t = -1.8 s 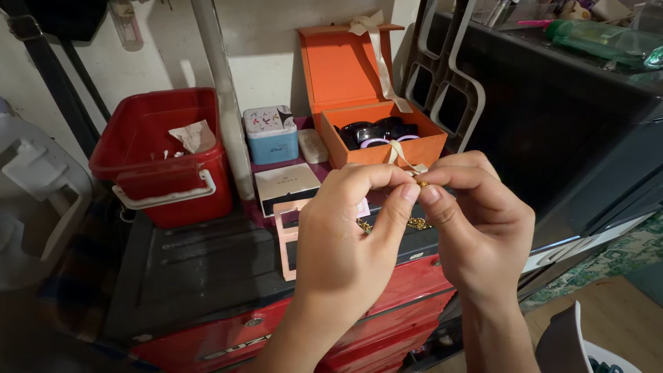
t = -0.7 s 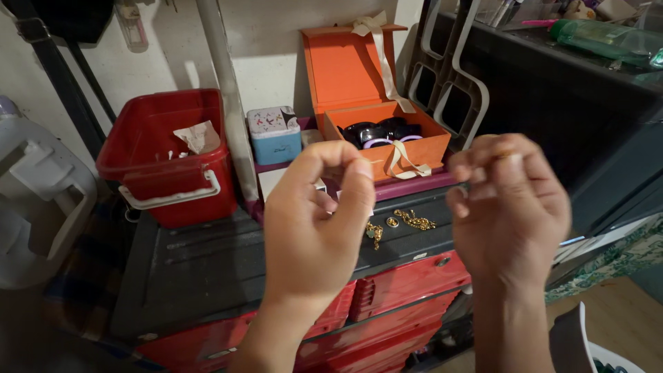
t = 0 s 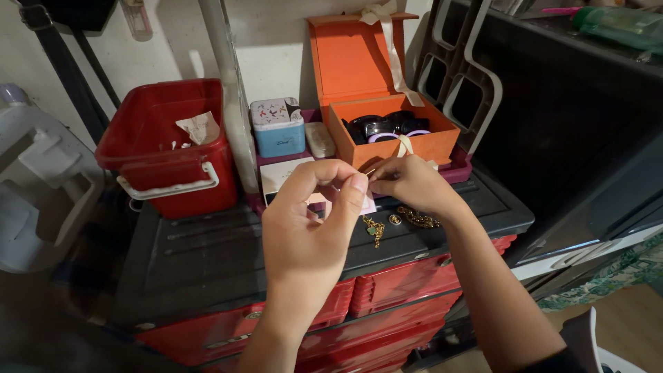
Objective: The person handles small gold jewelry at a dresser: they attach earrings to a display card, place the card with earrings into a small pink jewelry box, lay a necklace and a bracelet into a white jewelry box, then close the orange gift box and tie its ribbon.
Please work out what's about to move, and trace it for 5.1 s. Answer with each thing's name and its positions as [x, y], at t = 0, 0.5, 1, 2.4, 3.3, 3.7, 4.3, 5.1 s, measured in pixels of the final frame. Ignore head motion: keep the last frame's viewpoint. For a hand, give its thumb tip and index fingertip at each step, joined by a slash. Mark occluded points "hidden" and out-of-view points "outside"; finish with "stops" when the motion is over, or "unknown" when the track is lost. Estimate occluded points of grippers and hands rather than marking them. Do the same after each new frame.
small gold earring: [370, 173] hidden hidden [573, 135] hidden hidden [529, 167] hidden
pale pink earring display card: [368, 204] [368, 204] [361, 206] [587, 125] [530, 130] [538, 135] [540, 135] [516, 143]
left hand: [360, 180]/[356, 180] [354, 184]/[348, 186] [351, 179]/[341, 180] [490, 166]/[482, 157] [471, 165]/[455, 151] [470, 166]/[464, 154] [483, 167]/[476, 154] [466, 175]/[466, 160]
right hand: [377, 188]/[375, 185] [378, 188]/[376, 185] [375, 203]/[373, 206] [517, 183]/[520, 166] [516, 191]/[516, 176] [508, 180]/[498, 163] [502, 177]/[487, 163] [484, 174]/[482, 166]

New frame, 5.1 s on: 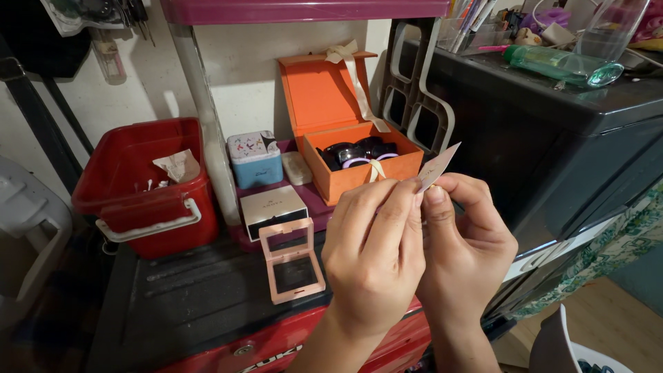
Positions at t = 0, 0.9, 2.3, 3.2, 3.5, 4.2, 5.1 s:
small gold earring: hidden [415, 187] [387, 206] [357, 211] stops
pale pink earring display card: hidden hidden [392, 208] [363, 202] [363, 213] stops
left hand: [415, 193]/[411, 181] [410, 195]/[401, 183] [375, 188]/[374, 181] [350, 187]/[348, 183] [350, 189]/[350, 185] [351, 195]/[351, 191] [360, 203]/[358, 199]
right hand: [433, 191]/[431, 184] [429, 195]/[422, 183] [422, 181]/[404, 180] [368, 206]/[366, 205] [376, 213]/[378, 201] [372, 236]/[373, 231] [384, 244]/[378, 226]

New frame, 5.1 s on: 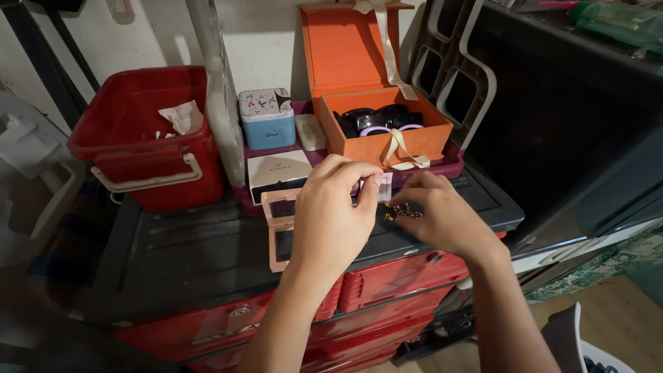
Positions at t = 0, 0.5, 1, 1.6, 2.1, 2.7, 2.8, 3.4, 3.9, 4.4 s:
small gold earring: hidden [396, 189] [431, 192] [433, 200] [436, 199] [426, 185] [425, 187] [405, 177] [387, 169] [373, 166]
left hand: [378, 177]/[376, 172] [379, 177]/[379, 169] [419, 194]/[412, 181] [421, 209]/[408, 195] [424, 209]/[414, 199] [417, 189]/[411, 181] [418, 186]/[412, 177] [413, 172]/[404, 169] [378, 170]/[370, 167] [362, 169]/[355, 167]
right hand: [399, 223]/[394, 203] [406, 186]/[397, 184] [440, 191]/[433, 181] [439, 202]/[444, 191] [444, 204]/[441, 196] [435, 195]/[433, 180] [433, 194]/[431, 180] [452, 178]/[449, 171] [427, 171]/[423, 168] [387, 188]/[388, 187]

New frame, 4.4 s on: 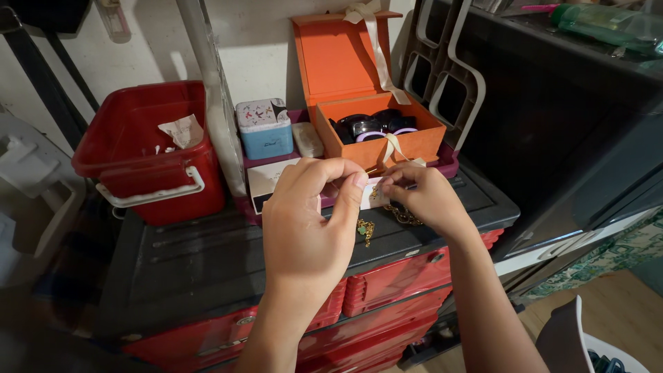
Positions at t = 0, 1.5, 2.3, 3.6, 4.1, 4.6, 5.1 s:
small gold earring: [376, 194] [453, 196] [464, 221] [440, 254] [424, 251] [422, 248] [416, 261]
small gold earring: [371, 171] [404, 176] [427, 185] [419, 215] [416, 215] [418, 217] [423, 228]
pale pink earring display card: [374, 194] [461, 184] hidden [450, 233] [436, 233] [412, 239] [411, 254]
left hand: [361, 175]/[354, 173] [395, 180]/[386, 170] [416, 191]/[410, 179] [414, 218]/[406, 207] [404, 216]/[406, 202] [407, 226]/[415, 202] [408, 237]/[414, 216]
right hand: [386, 192]/[387, 190] [453, 194]/[454, 181] [452, 208]/[456, 194] [445, 212]/[438, 198] [435, 210]/[442, 193] [425, 217]/[430, 207] [429, 226]/[434, 214]

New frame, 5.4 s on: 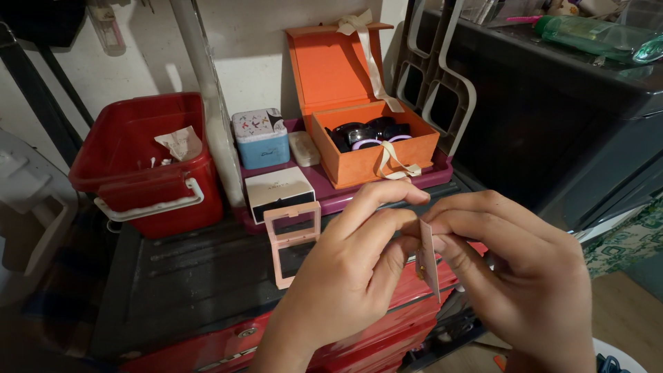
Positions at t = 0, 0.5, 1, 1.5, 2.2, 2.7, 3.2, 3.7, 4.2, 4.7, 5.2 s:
small gold earring: [421, 268] [418, 279] [413, 249] [417, 262] [422, 282] [397, 264] [397, 260] [395, 255] [400, 264] [376, 195] [380, 204]
small gold earring: hidden hidden hidden [406, 233] [414, 244] [411, 237] [409, 231] [406, 225] [396, 206] [386, 190] [403, 220]
pale pink earring display card: [429, 259] [428, 267] [419, 235] [420, 247] [419, 258] [408, 251] [405, 244] [399, 237] [404, 250] [378, 196] [391, 216]
left hand: [402, 244]/[417, 227] [411, 249]/[422, 236] [404, 226]/[398, 225] [391, 234]/[383, 231] [397, 253]/[390, 249] [406, 232]/[398, 216] [403, 228]/[396, 210] [395, 230]/[387, 218] [396, 229]/[390, 218] [367, 203]/[378, 196] [372, 217]/[383, 208]
right hand: [434, 233]/[438, 222] [431, 243]/[433, 231] [424, 221]/[423, 206] [432, 229]/[426, 214] [423, 250]/[420, 235] [422, 246]/[433, 229] [420, 237]/[428, 221] [417, 232]/[424, 212] [409, 231]/[417, 220] [390, 238]/[430, 211] [423, 231]/[423, 221]

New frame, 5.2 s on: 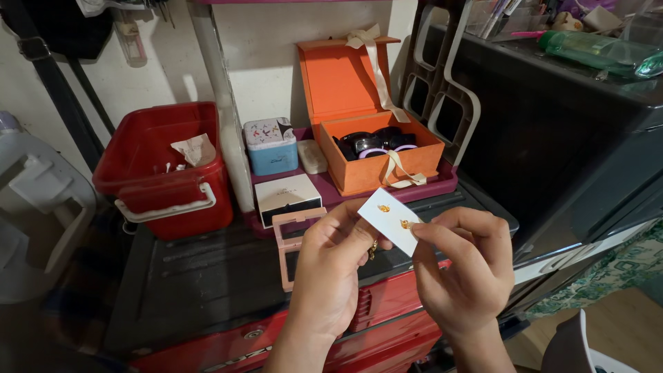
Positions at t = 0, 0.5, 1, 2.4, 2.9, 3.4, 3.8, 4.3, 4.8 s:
small gold earring: [383, 208] [398, 212] [364, 211] [322, 219] [327, 246] [338, 255] stops
small gold earring: [405, 224] [422, 221] [387, 213] [340, 220] [344, 243] [352, 251] stops
pale pink earring display card: [394, 220] [412, 214] [377, 202] [330, 213] [333, 241] [344, 247] stops
small pink hinged jewelry box: [291, 247] [291, 247] hidden [302, 255] [327, 264] [339, 268] [341, 273] [336, 270] [338, 264]
left hand: [375, 221]/[386, 213] [365, 216]/[359, 194] [354, 207]/[348, 205] [277, 214]/[292, 209] [303, 221]/[310, 218] [311, 227]/[319, 226] [332, 256]/[324, 228] [325, 254]/[318, 226] [329, 251]/[323, 224]
right hand: [425, 235]/[424, 225] [432, 218]/[446, 212] [412, 207]/[405, 203] [358, 205]/[357, 198] [358, 227]/[360, 223] [363, 231]/[367, 226] [365, 234]/[369, 232] [376, 243]/[374, 218] [367, 299]/[356, 237]

